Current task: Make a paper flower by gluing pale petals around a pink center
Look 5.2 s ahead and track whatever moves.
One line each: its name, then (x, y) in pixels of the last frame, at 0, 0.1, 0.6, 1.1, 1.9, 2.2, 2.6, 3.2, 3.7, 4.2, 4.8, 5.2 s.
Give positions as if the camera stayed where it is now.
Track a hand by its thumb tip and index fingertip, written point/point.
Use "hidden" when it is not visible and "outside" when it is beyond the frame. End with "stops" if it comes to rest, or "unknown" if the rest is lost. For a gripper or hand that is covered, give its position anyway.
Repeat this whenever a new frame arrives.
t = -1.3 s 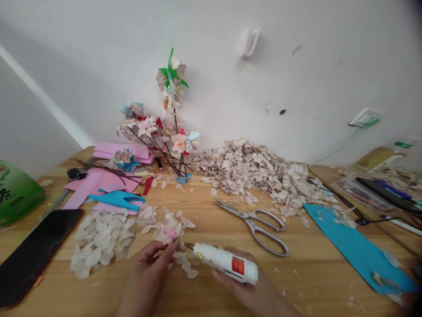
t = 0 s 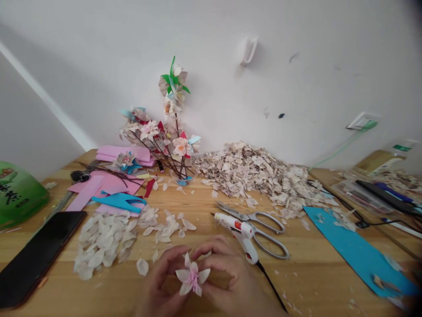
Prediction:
paper flower with pink center: (193, 276) (196, 276) (208, 280) (207, 284) (207, 287) (208, 283) (208, 289) (208, 292) (202, 286) (199, 283) (204, 275) (204, 275)
left hand: (194, 276)/(186, 251) (195, 277)/(189, 254) (173, 253)/(169, 239) outside/(214, 306) (188, 307)/(213, 292) (189, 303)/(219, 293) (179, 292)/(211, 284) (177, 300)/(215, 279) (182, 295)/(191, 244) (181, 302)/(192, 247) (186, 283)/(186, 227) (184, 277)/(182, 227)
right hand: (195, 279)/(191, 281) (198, 276)/(194, 279) (233, 268)/(215, 281) (223, 276)/(212, 285) (224, 277)/(213, 284) (221, 278)/(211, 284) (226, 274)/(213, 283) (227, 275)/(215, 286) (215, 277)/(205, 279) (209, 282)/(203, 279) (206, 288)/(210, 277) (206, 290)/(211, 279)

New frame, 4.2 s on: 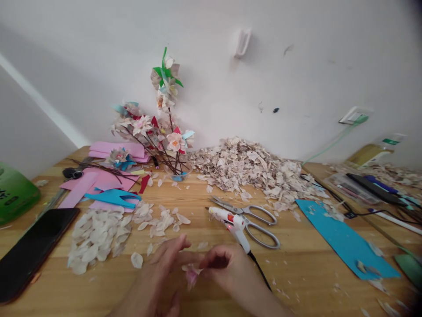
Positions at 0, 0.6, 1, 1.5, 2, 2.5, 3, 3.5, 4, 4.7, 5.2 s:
paper flower with pink center: (191, 274) (195, 266) (194, 266) (195, 264) (196, 258) (208, 218) (211, 235) (207, 243) (220, 235) (201, 259) (215, 271)
pale petal: hidden hidden hidden hidden hidden hidden hidden hidden hidden (186, 224) (196, 247)
left hand: (173, 291)/(182, 239) (177, 273)/(179, 220) (174, 268)/(174, 220) (179, 272)/(180, 225) (181, 275)/(181, 228) (169, 237)/(165, 233) (186, 291)/(204, 290) (166, 263)/(191, 238) (176, 252)/(192, 230) (189, 224)/(184, 208) (196, 247)/(189, 219)
right hand: (201, 272)/(195, 270) (197, 277)/(201, 267) (197, 279)/(202, 269) (197, 275)/(202, 266) (197, 271)/(204, 266) (209, 235)/(209, 234) (209, 247)/(210, 243) (207, 254)/(206, 252) (217, 247)/(215, 240) (209, 261)/(205, 264) (217, 253)/(219, 254)

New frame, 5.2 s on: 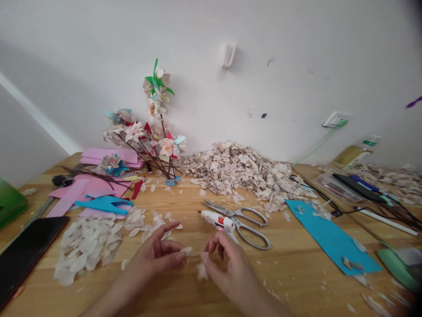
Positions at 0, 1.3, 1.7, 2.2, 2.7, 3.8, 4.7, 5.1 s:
white hot glue gun: (220, 222) (220, 222) (220, 222) (220, 222) (220, 222) (224, 250) stops
pale petal: (187, 251) (187, 252) (182, 244) (178, 241) (176, 239) (180, 237) stops
left hand: (186, 251)/(181, 223) (181, 240)/(181, 224) (181, 243)/(175, 226) (178, 241)/(172, 231) (179, 235)/(167, 229) stops
right hand: (208, 256)/(210, 257) (193, 242)/(202, 233) (191, 241)/(196, 240) (191, 242)/(195, 241) (241, 235)/(245, 226) (213, 259)/(219, 263) (212, 261)/(213, 261) (212, 261)/(212, 258)

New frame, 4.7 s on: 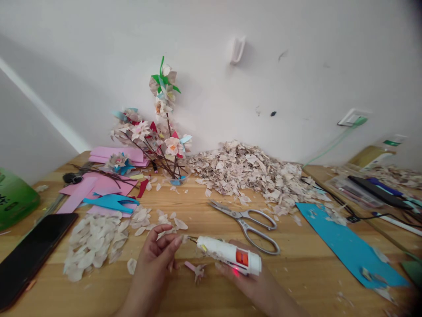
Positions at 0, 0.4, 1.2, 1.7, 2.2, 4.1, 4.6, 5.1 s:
white hot glue gun: (229, 254) (230, 254) (229, 255) (227, 247) (227, 230) stops
paper flower with pink center: (196, 271) (196, 271) (196, 271) (196, 271) (196, 271) (207, 292) (210, 295) (209, 297)
left hand: (183, 236)/(170, 228) (182, 235)/(170, 227) (182, 235)/(170, 228) (183, 235)/(170, 228) (177, 232)/(167, 225) (180, 301)/(201, 292) (185, 309)/(212, 295) (191, 295)/(209, 285)
right hand: (218, 265)/(219, 264) (218, 265)/(218, 261) (218, 265)/(221, 267) (218, 255)/(218, 253) (229, 232)/(237, 212) (217, 270)/(211, 279) (220, 274)/(209, 281) (216, 274)/(210, 283)

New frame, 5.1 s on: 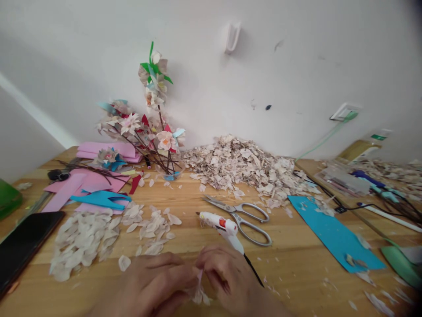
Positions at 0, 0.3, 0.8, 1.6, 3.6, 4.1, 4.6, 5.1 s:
paper flower with pink center: (200, 291) (199, 290) (199, 295) (191, 280) (194, 261) (198, 257) (186, 273) (186, 280)
left hand: (182, 290)/(199, 279) (183, 287)/(200, 276) (161, 300)/(196, 271) (188, 276)/(179, 226) (85, 282)/(85, 261) (194, 275)/(194, 249) (188, 280)/(191, 278) (191, 287)/(190, 294)
right hand: (208, 268)/(201, 277) (210, 267)/(203, 272) (200, 275)/(208, 259) (188, 275)/(204, 259) (197, 266)/(200, 245) (198, 258)/(206, 238) (192, 277)/(197, 243) (191, 282)/(196, 249)

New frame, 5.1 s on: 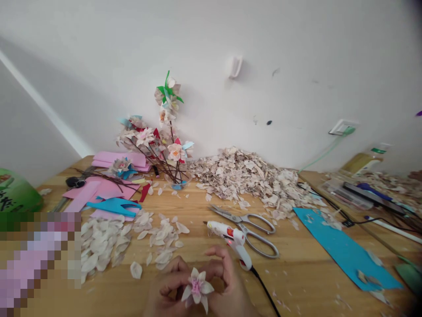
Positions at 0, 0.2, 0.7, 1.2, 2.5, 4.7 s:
paper flower with pink center: (197, 287) (196, 291) (196, 286) (195, 291) (203, 259) (190, 266)
left hand: (204, 292)/(203, 299) (206, 294)/(202, 306) (207, 295)/(199, 297) (202, 294)/(196, 306) (175, 252)/(172, 246) (165, 240)/(166, 237)
right hand: (202, 290)/(206, 256) (200, 292)/(205, 258) (198, 287)/(207, 262) (200, 289)/(207, 263) (208, 267)/(203, 264) unknown

